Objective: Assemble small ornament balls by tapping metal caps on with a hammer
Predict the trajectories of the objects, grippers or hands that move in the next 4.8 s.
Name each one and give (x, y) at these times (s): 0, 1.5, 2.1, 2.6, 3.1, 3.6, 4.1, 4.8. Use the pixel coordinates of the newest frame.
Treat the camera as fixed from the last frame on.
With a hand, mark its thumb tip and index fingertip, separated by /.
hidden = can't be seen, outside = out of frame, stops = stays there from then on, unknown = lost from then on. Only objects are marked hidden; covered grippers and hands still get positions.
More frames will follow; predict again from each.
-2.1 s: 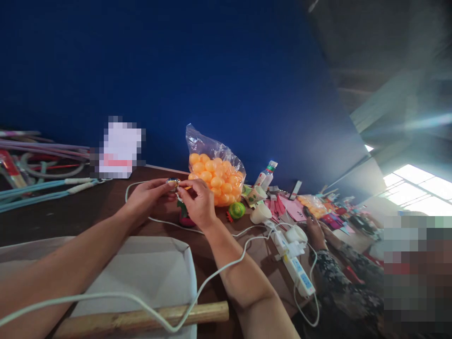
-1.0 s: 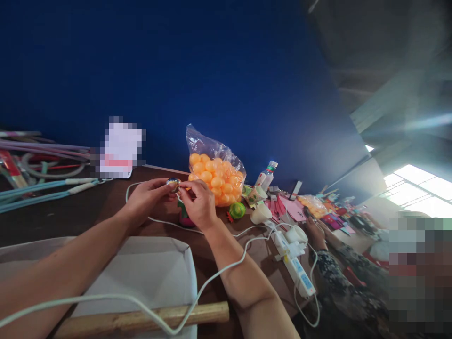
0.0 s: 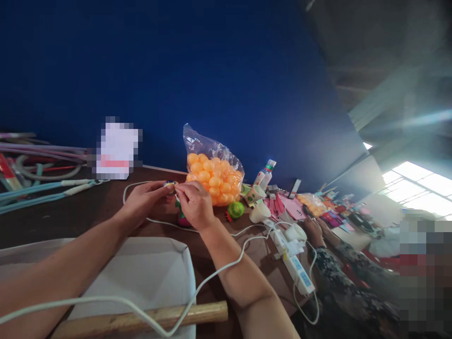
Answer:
left hand: (177, 187)/(175, 186) (173, 184)/(171, 189) (171, 185)/(169, 189) (171, 185)/(168, 188) (171, 185)/(167, 185) (167, 184)/(166, 185) (170, 183)/(172, 181) (172, 182)/(173, 180)
right hand: (178, 189)/(172, 187) (176, 190)/(170, 183) (173, 192)/(168, 184) (174, 189)/(166, 182) (173, 191)/(163, 182) (172, 191)/(164, 182) (179, 188)/(172, 170) (174, 188)/(173, 174)

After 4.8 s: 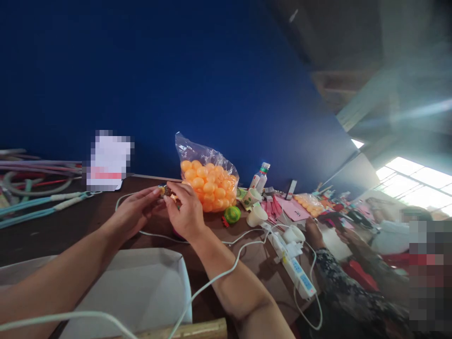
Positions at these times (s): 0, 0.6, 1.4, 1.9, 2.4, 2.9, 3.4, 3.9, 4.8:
small shiny metal ornament ball: (165, 191) (163, 194) (161, 193) (161, 194) (160, 190) (149, 184) stops
wooden-handled hammer: (155, 334) (155, 334) (155, 334) (155, 334) (155, 334) (155, 334) (174, 269) (187, 223) (187, 227)
left hand: (164, 190)/(166, 189) (165, 196)/(165, 193) (162, 192)/(164, 189) (165, 196)/(167, 193) (161, 191)/(159, 186) (147, 183)/(146, 182) (144, 180)/(145, 178) (148, 183)/(147, 179) (150, 184)/(150, 178)
right hand: (166, 197)/(165, 182) (166, 201)/(165, 186) (166, 203)/(165, 184) (171, 207)/(163, 187) (177, 200)/(176, 174) outside/(144, 315) unknown

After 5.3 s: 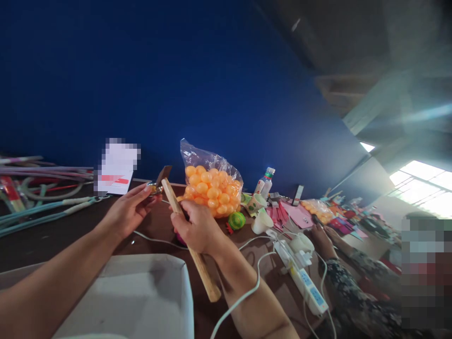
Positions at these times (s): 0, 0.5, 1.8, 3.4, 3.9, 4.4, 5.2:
wooden-handled hammer: (189, 235) (191, 234) hidden outside stops
left hand: (154, 188)/(154, 185) (155, 188)/(155, 185) (150, 187)/(150, 185) (142, 188)/(144, 186) unknown

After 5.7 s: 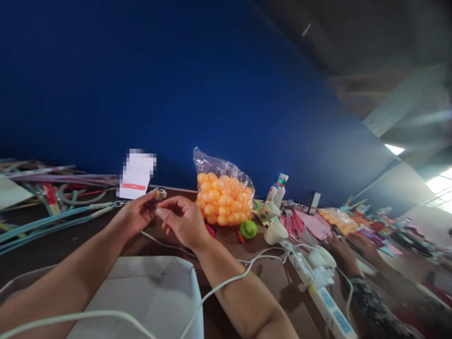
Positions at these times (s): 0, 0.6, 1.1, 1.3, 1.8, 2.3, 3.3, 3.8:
right hand: (154, 211)/(159, 210) (170, 203)/(173, 202) (172, 202)/(176, 201) stops

